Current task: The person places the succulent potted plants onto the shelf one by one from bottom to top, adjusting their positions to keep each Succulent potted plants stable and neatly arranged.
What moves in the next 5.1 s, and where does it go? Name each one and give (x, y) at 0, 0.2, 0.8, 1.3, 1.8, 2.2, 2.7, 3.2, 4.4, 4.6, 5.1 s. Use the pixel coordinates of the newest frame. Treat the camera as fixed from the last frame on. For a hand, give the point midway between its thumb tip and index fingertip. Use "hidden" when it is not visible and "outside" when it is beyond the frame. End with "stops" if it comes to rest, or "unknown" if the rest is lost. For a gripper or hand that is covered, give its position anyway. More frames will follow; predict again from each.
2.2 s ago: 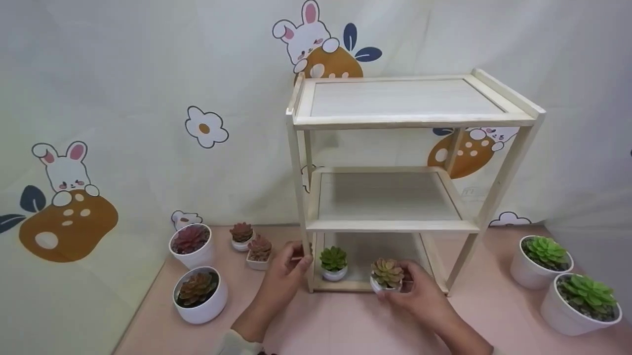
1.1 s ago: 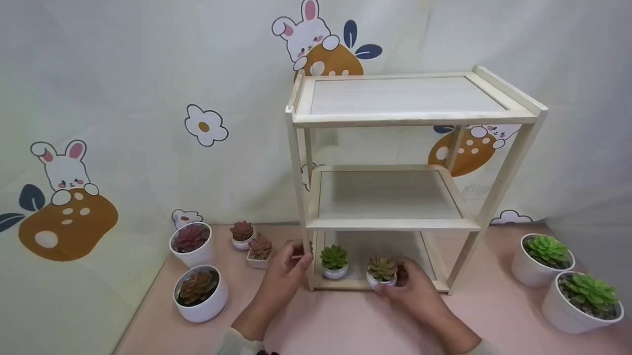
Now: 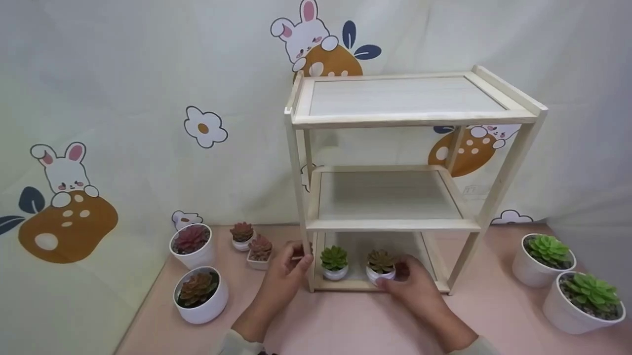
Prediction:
right hand: (380, 275) (379, 274) (380, 273) (380, 275) (381, 274) (383, 272) (389, 270) (402, 268) (453, 264) (464, 263) (494, 257)

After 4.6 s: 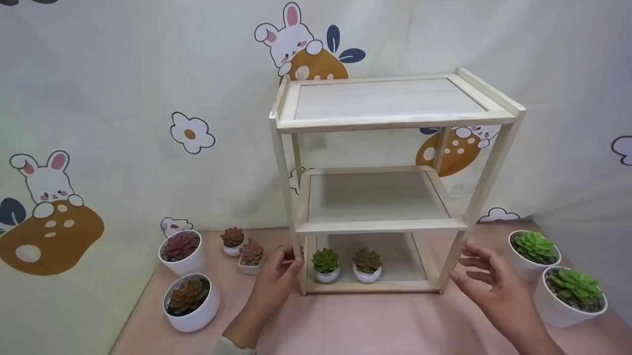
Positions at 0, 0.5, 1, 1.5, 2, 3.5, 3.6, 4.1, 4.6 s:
right hand: (453, 262) (482, 255) (516, 254) (558, 253) (573, 260) (574, 290) (576, 293) (565, 295) (560, 292)

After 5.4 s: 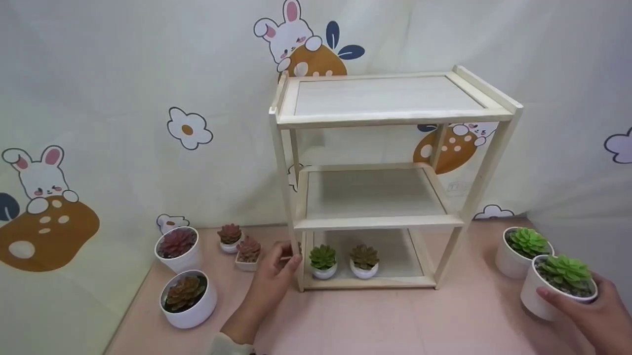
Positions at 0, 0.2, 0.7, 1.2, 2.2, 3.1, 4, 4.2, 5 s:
green succulent in large white pot: (559, 286) (559, 284) (545, 280) (533, 280) (495, 278) (471, 276) (447, 275) (441, 276) (422, 277)
right hand: (557, 279) (556, 276) (546, 274) (534, 274) (496, 274) (467, 272) (441, 272) (436, 274) (418, 276)

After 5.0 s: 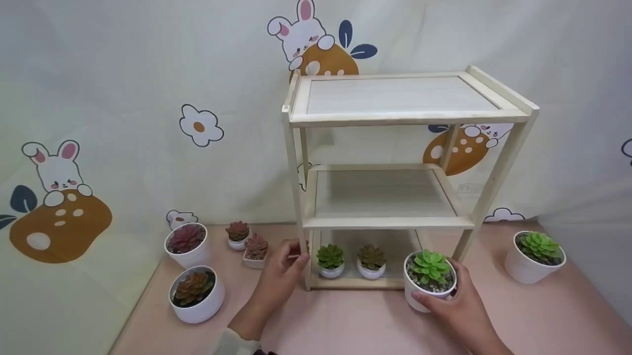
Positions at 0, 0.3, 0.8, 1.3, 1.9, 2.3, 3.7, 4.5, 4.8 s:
green succulent in large white pot: (430, 279) (425, 277) (424, 276) (423, 274) (421, 269) (419, 266) (410, 255) stops
right hand: (426, 278) (421, 276) (423, 277) (425, 282) (421, 279) (418, 276) (414, 279) stops

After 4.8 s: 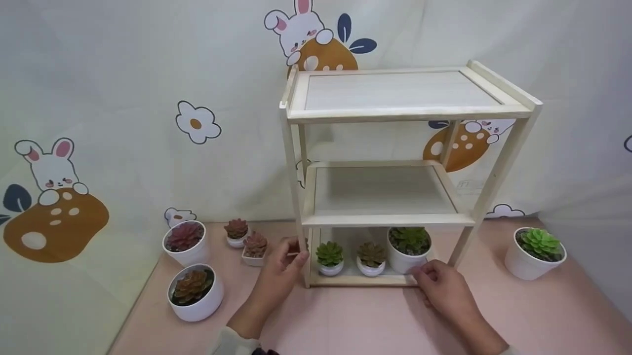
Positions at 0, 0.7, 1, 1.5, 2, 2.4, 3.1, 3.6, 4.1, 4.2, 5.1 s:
right hand: (413, 277) (424, 273) (434, 268) (479, 249) (520, 238) (543, 243) (554, 250) (534, 251) stops

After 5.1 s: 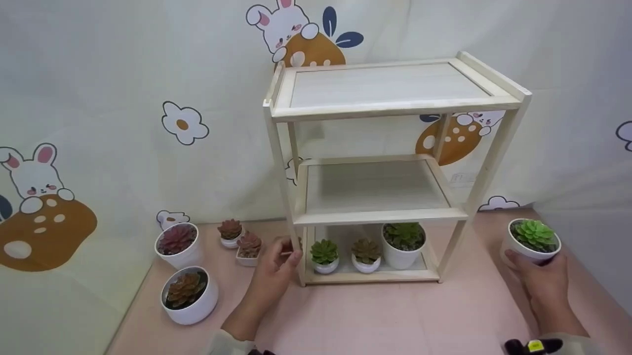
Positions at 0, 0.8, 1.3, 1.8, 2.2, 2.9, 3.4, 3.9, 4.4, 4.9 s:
green succulent in large white pot: (531, 245) (529, 243) (526, 236) (521, 228) (517, 223) (517, 222) (518, 224) (511, 227) (480, 234) (449, 233)
right hand: (527, 246) (524, 243) (518, 236) (512, 229) (510, 224) (508, 222) (508, 225) (501, 229) (472, 235) (443, 235)

